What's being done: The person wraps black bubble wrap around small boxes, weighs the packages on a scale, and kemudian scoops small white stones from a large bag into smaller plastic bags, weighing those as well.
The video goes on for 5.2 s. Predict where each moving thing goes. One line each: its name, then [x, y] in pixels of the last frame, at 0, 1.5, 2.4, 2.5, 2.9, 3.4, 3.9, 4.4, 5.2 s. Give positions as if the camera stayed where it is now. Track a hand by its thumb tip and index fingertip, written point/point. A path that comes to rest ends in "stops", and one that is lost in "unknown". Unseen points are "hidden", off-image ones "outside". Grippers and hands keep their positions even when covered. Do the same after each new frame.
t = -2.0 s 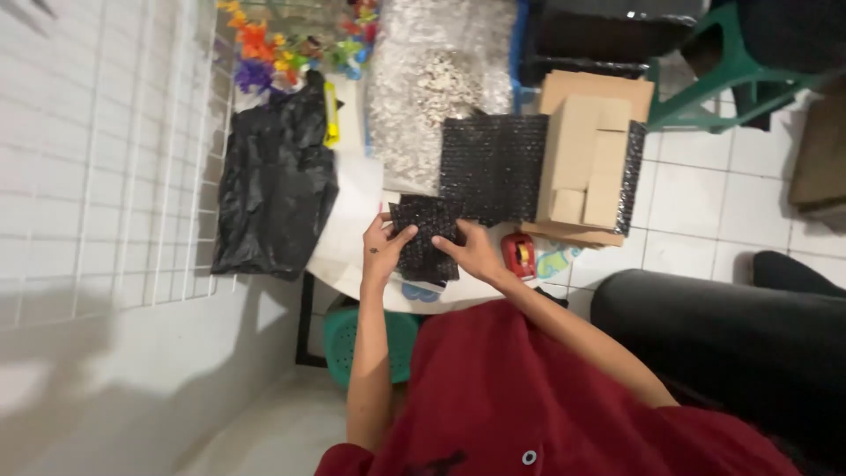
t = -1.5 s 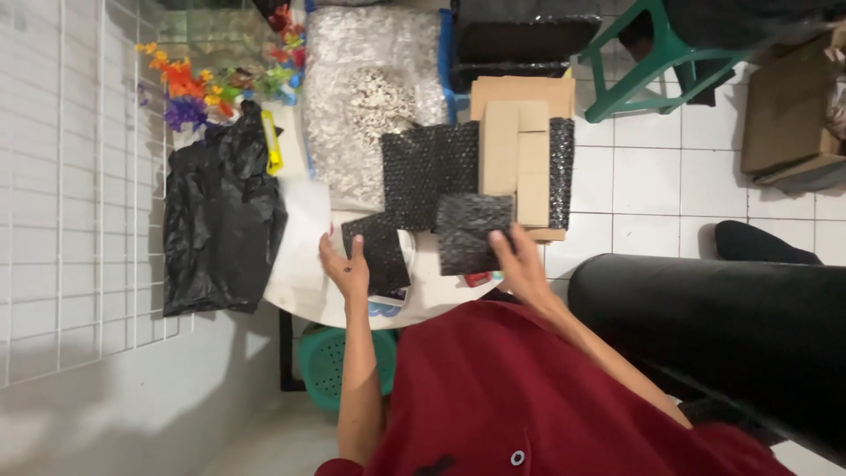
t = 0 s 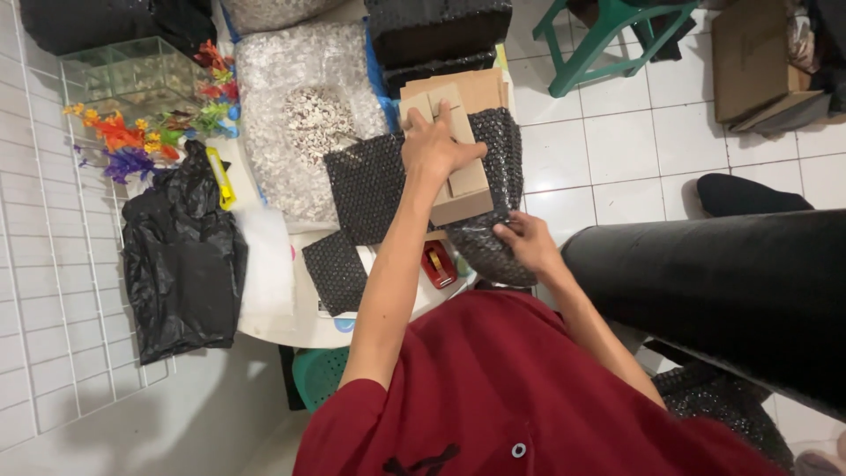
small black bubble wrap piece: [489, 247] [478, 266] [469, 256] [469, 254] [468, 239] [460, 210] [458, 209] [461, 205] [449, 211]
left hand: [490, 148]/[441, 105] [495, 171]/[450, 119] [503, 180]/[452, 123] [500, 180]/[451, 123] [495, 180]/[451, 123] [477, 173]/[454, 123] [466, 201]/[458, 130] [457, 196]/[457, 129] [452, 190]/[441, 130]
right hand: [496, 227]/[504, 218] [479, 238]/[502, 221] [479, 275]/[509, 243] [477, 272]/[490, 248] [469, 253]/[473, 228] [469, 187]/[468, 181] [466, 183]/[470, 173] [466, 180]/[478, 169] [454, 192]/[450, 184]

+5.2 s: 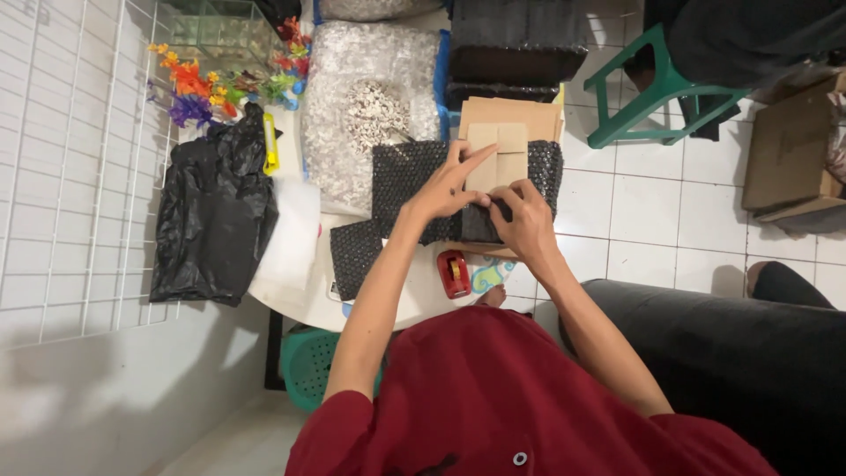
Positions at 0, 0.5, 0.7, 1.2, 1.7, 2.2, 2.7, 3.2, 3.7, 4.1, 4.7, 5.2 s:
small black bubble wrap piece: [357, 258] [357, 258] [357, 258] [357, 258] [361, 261] [358, 261] [404, 185] [603, 159] [664, 171] [649, 147] [590, 98] [528, 91]
left hand: [493, 204]/[497, 145] [486, 190]/[484, 171] [484, 189]/[481, 167] [411, 198]/[377, 189] [358, 238]/[337, 226] [343, 246]/[331, 247] [386, 183]/[373, 176] [524, 173]/[511, 157] [569, 194]/[525, 146] [547, 183]/[525, 146] [534, 187]/[517, 141] [537, 198]/[524, 164]
right hand: [494, 206]/[493, 197] [492, 201]/[487, 185] [481, 204]/[479, 176] [479, 206]/[478, 185] [481, 206]/[480, 185] [495, 205]/[490, 192] [517, 215]/[524, 182] [592, 178]/[594, 180] [660, 176]/[662, 176] [640, 148]/[643, 147] [593, 99]/[596, 96] [532, 95]/[535, 94]

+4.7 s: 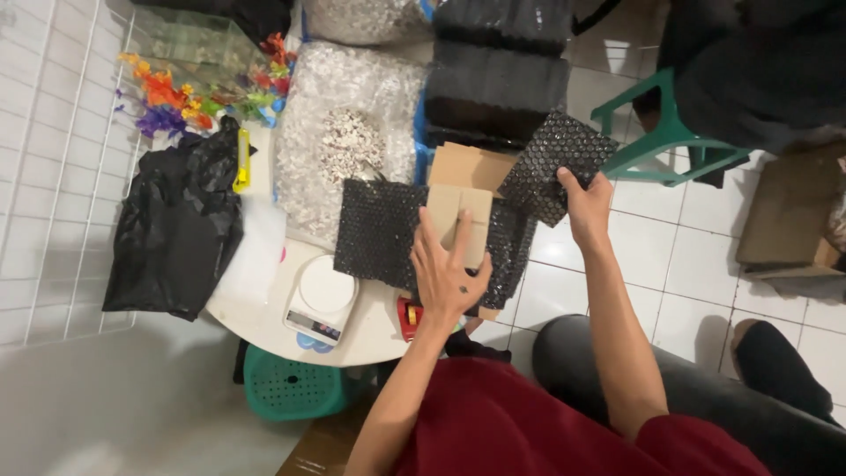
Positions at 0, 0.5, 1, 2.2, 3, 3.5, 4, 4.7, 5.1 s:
small black bubble wrap piece: hidden hidden hidden hidden hidden hidden hidden [471, 293] [450, 282]
small black bubble wrap piece: [556, 168] [493, 146] [475, 153] [474, 151] [463, 176] [446, 201] [443, 210] [448, 218] [456, 209]
left hand: [484, 257]/[468, 211] [482, 272]/[470, 239] [484, 264]/[471, 231] [485, 246]/[470, 203] [486, 256]/[471, 215] [487, 260]/[467, 214] [477, 260]/[452, 214] [456, 248]/[444, 205] [450, 284]/[459, 197]
right hand: [560, 168]/[566, 163] [500, 154]/[506, 151] [484, 161]/[489, 155] [481, 161]/[485, 156] [480, 174]/[475, 157] [471, 205]/[460, 195] [477, 218]/[454, 209] [462, 290]/[455, 208] [468, 284]/[457, 205]

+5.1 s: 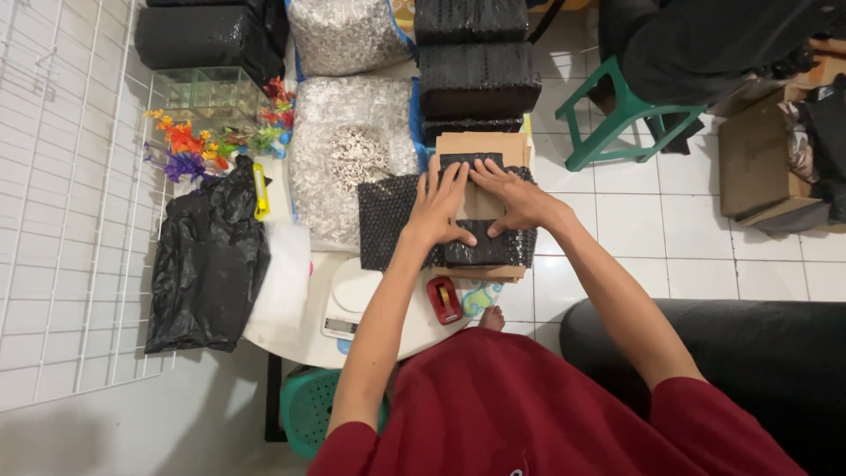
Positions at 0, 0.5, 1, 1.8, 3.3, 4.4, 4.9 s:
long black bubble wrap sheet: [410, 221] [410, 221] [410, 221] [426, 220] [440, 196] [462, 190] [426, 196]
left hand: [476, 247]/[467, 167] [469, 234]/[466, 173] [474, 239]/[457, 162] [396, 231]/[354, 222] [442, 186]/[433, 178] [465, 187]/[465, 184] [412, 182]/[413, 181]
right hand: [493, 239]/[468, 170] [464, 194]/[468, 160] [457, 198]/[465, 167] [452, 200]/[463, 171] [459, 195]/[458, 171] [467, 202]/[461, 187] [457, 198]/[453, 172]

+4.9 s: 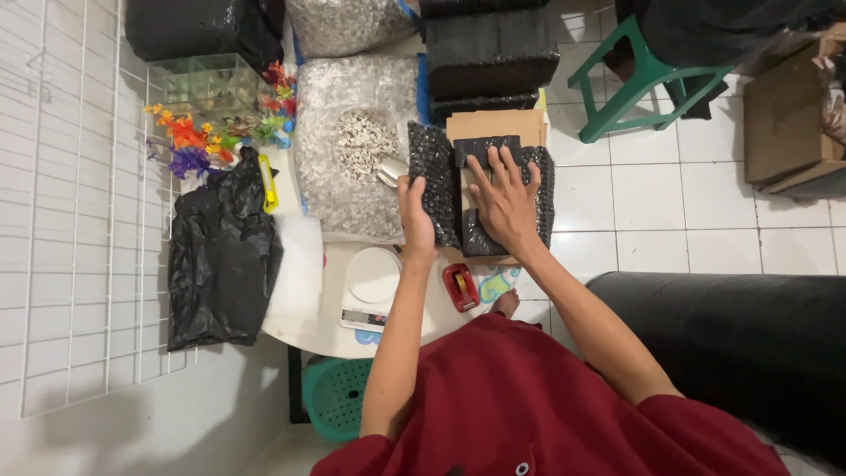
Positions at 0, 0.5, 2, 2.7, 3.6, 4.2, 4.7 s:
long black bubble wrap sheet: [442, 188] [448, 186] [487, 197] [487, 202] stops
left hand: [427, 174]/[428, 171] [445, 172]/[447, 178] [518, 185]/[519, 161] [520, 194]/[522, 161] [529, 188]/[531, 188] [541, 195]/[524, 153] [530, 201]/[534, 209]
right hand: [473, 186]/[469, 158] [471, 186]/[468, 161] [518, 168]/[519, 141] [504, 156]/[512, 148] [524, 144]/[528, 158] [526, 146]/[530, 154] [523, 149]/[521, 162]

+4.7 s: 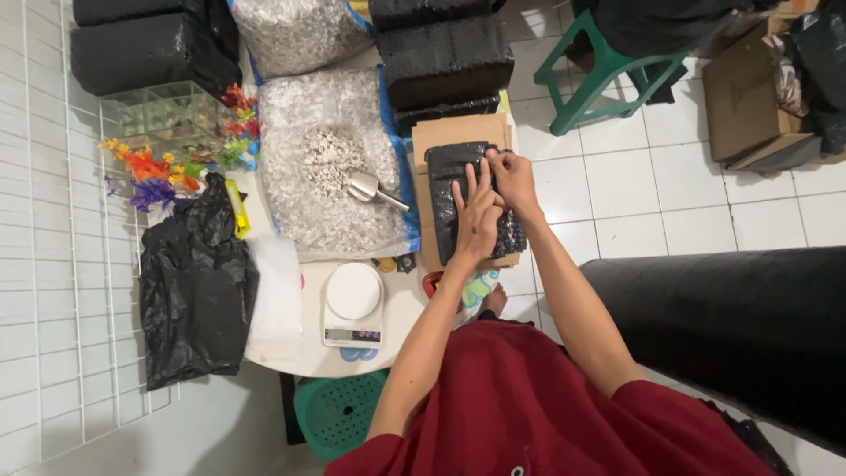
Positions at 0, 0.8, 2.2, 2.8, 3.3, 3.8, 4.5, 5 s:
left hand: [498, 206]/[503, 214] [511, 248]/[509, 217] [515, 247]/[502, 232] [503, 246]/[502, 225] [502, 248]/[501, 207] [497, 255]/[488, 175] [475, 237]/[484, 161] [468, 230]/[486, 160]
right hand: [489, 153]/[489, 166] [490, 148]/[494, 161] [489, 166]/[486, 158] [502, 216]/[491, 165] [500, 219]/[489, 169] [498, 218]/[486, 171] [494, 217]/[482, 187] [501, 209]/[491, 180]

